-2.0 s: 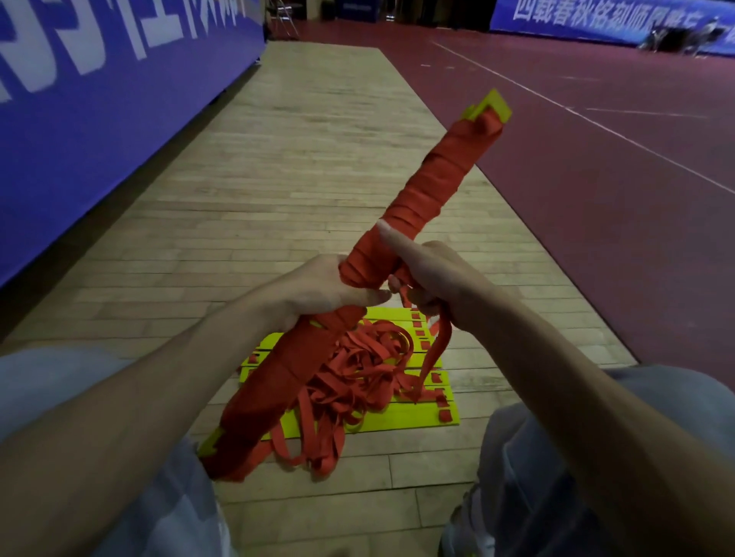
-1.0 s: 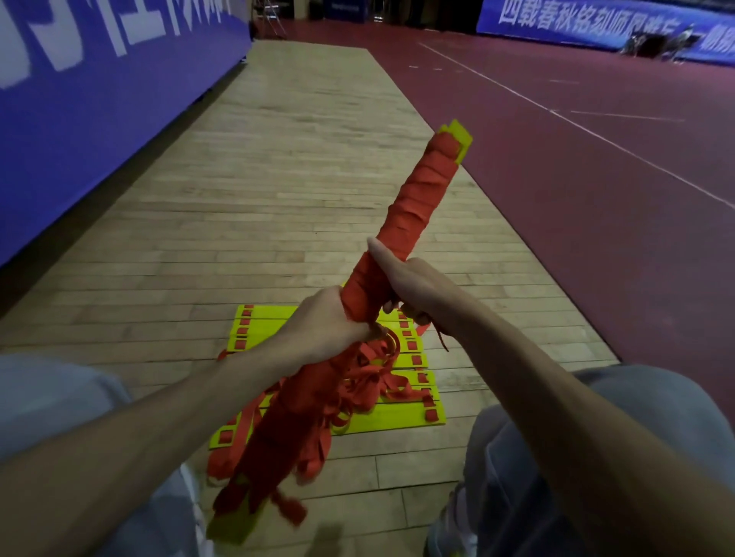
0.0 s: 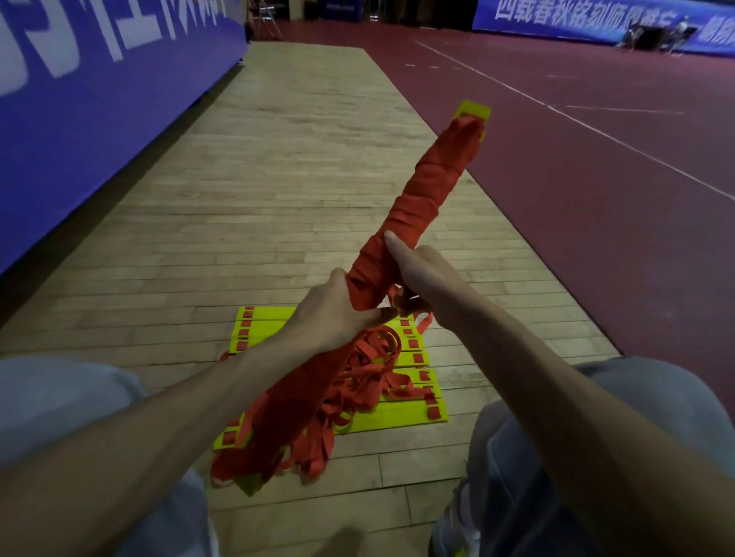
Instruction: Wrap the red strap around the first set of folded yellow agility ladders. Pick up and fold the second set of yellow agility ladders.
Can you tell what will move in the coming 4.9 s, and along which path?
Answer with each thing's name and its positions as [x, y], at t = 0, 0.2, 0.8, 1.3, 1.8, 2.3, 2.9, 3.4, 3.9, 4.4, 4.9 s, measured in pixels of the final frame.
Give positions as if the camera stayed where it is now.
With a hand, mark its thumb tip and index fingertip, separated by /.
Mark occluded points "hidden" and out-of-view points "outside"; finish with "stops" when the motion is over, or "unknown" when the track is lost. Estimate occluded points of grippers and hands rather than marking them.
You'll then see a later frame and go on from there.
yellow agility ladder bundle wrapped in red strap: [362, 293] [373, 303] [434, 336] [472, 377] [469, 387] [468, 380] stops
yellow agility ladder with long red straps: [350, 373] [350, 373] [350, 373] [350, 373] [350, 373] [350, 373] [354, 336] [367, 340] [361, 339] [357, 315] [297, 267]
left hand: [392, 307]/[354, 290] [404, 317]/[366, 298] [450, 322]/[448, 331] [482, 367]/[476, 368] [450, 377]/[459, 378] [371, 340]/[382, 343] [389, 332]/[393, 338] [379, 310]/[377, 301] [379, 317]/[370, 303] [373, 295]/[380, 287] [297, 242]/[312, 234]
right hand: [384, 229]/[382, 271] [379, 244]/[389, 285] [447, 290]/[450, 311] [479, 346]/[476, 346] [468, 370]/[467, 364] [409, 383]/[431, 390] [408, 364]/[422, 368] [411, 346]/[422, 348] [411, 345]/[423, 347] [410, 313]/[431, 308] [369, 210]/[374, 189]

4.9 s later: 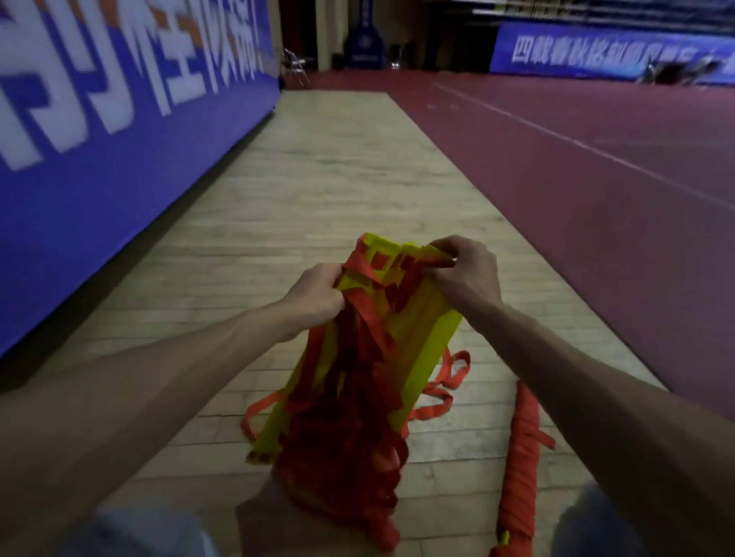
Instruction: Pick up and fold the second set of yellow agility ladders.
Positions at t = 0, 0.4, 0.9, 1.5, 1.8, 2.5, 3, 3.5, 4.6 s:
yellow agility ladder with long red straps: [362, 356] [374, 400] [376, 395] [391, 394] [390, 395] [390, 393] [376, 381] [380, 379] [376, 400]
left hand: [345, 305]/[360, 296] [312, 366]/[338, 313] [377, 331]/[363, 301] [370, 331]/[382, 304] [371, 343]/[384, 310] [362, 308]/[374, 307] [311, 289]/[323, 287] [362, 318]/[374, 301] [380, 343]/[356, 296]
right hand: [420, 270]/[425, 248] [396, 305]/[380, 258] [375, 319]/[369, 265] [398, 303]/[408, 255] [391, 311]/[388, 274] [396, 310]/[406, 288] [426, 311]/[460, 263] [410, 313]/[436, 271] [366, 323]/[368, 304]

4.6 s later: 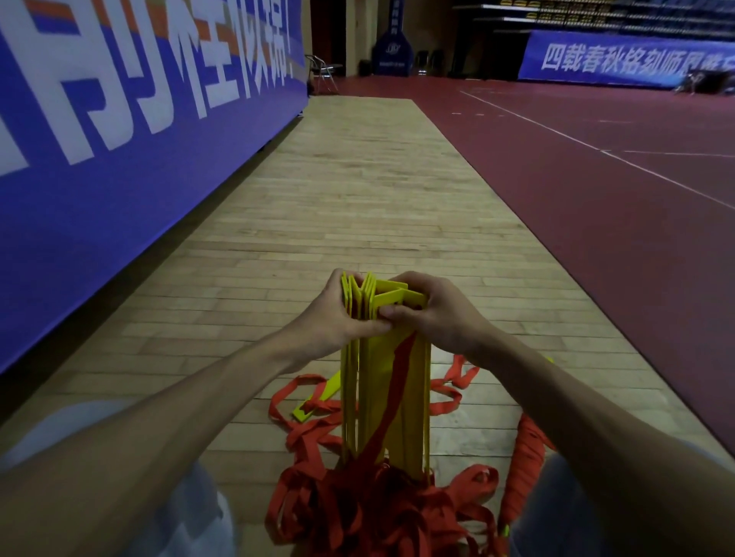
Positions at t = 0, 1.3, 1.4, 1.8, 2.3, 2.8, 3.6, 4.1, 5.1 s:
yellow agility ladder with long red straps: [385, 385] [387, 388] [388, 388] [386, 383] [385, 384] [390, 385] [390, 389] [383, 383] [358, 385]
left hand: [390, 328]/[370, 285] [369, 312]/[369, 297] [369, 312]/[368, 295] [373, 317]/[372, 290] [396, 339]/[382, 298] [389, 331]/[374, 300] [379, 329]/[382, 308] [385, 339]/[383, 293] [391, 323]/[373, 286]
right hand: [378, 309]/[381, 292] [391, 300]/[394, 295] [389, 302]/[393, 300] [391, 299]/[397, 297] [382, 311]/[382, 305] [385, 303]/[383, 297] [381, 303]/[393, 295] [384, 317]/[387, 312] [398, 336]/[382, 305]

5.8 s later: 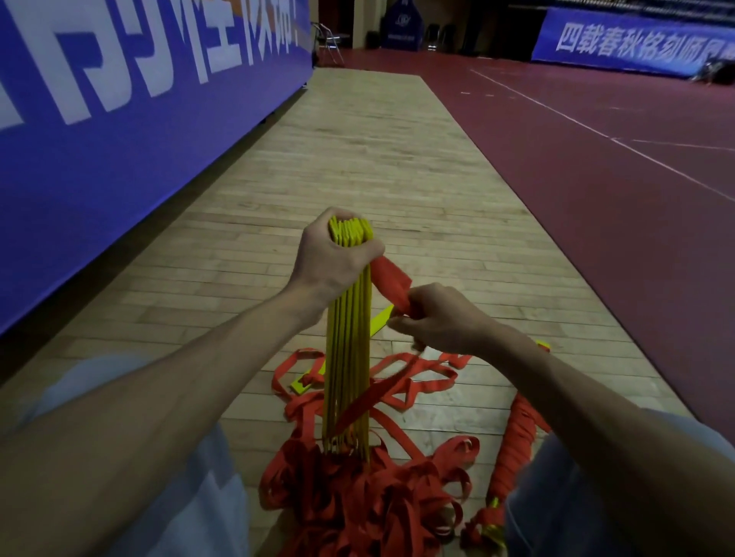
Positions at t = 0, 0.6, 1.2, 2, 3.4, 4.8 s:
yellow agility ladder with long red straps: [349, 342] [391, 345] [436, 284] [364, 212] [348, 203] [386, 299]
left hand: [384, 247]/[368, 229] [430, 222]/[408, 188] [446, 356]/[429, 329] [411, 223]/[384, 213] [376, 220]/[373, 209] unknown
right hand: [387, 319]/[393, 320] [356, 312]/[389, 300] [442, 196]/[460, 210] [414, 223]/[393, 250] [338, 311]/[343, 318] [364, 345]/[380, 290]

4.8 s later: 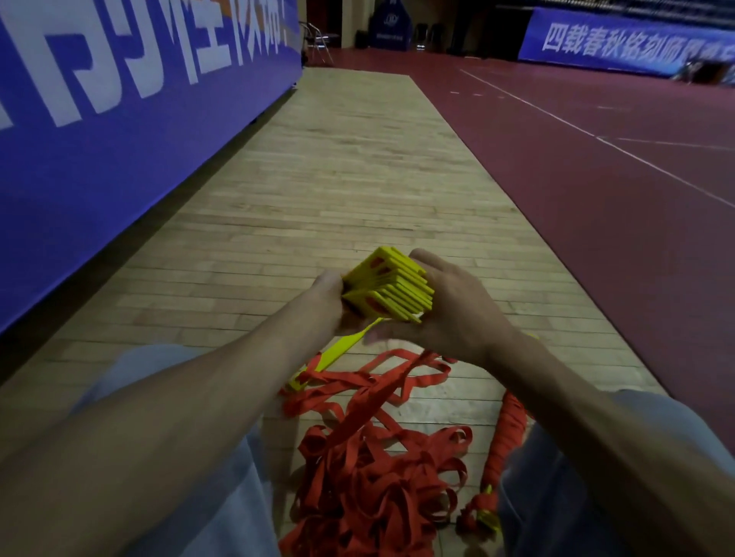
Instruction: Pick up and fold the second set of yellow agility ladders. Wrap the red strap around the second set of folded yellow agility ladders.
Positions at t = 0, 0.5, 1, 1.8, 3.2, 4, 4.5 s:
yellow agility ladder with long red straps: [382, 293] [394, 305] [388, 328] [400, 353] [408, 348] [401, 337] [357, 340]
right hand: [362, 336]/[376, 285] [392, 251]/[418, 267] [395, 247]/[432, 267] [407, 237]/[451, 277] [451, 218]/[467, 260] [435, 207]/[453, 250] [413, 246]/[414, 262]

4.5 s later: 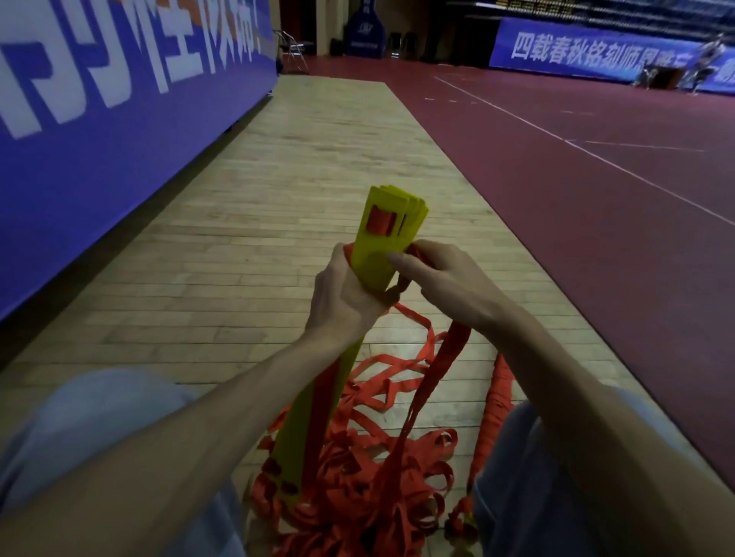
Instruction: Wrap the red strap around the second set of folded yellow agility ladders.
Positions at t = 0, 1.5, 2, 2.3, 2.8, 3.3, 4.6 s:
yellow agility ladder with long red straps: [333, 350] [338, 357] [371, 349] [388, 350] [375, 350] [339, 353] [354, 349]
left hand: [401, 284]/[364, 252] [406, 285]/[386, 277] unknown
right hand: [386, 253]/[387, 270] [424, 245]/[411, 266] [365, 239]/[392, 271] unknown

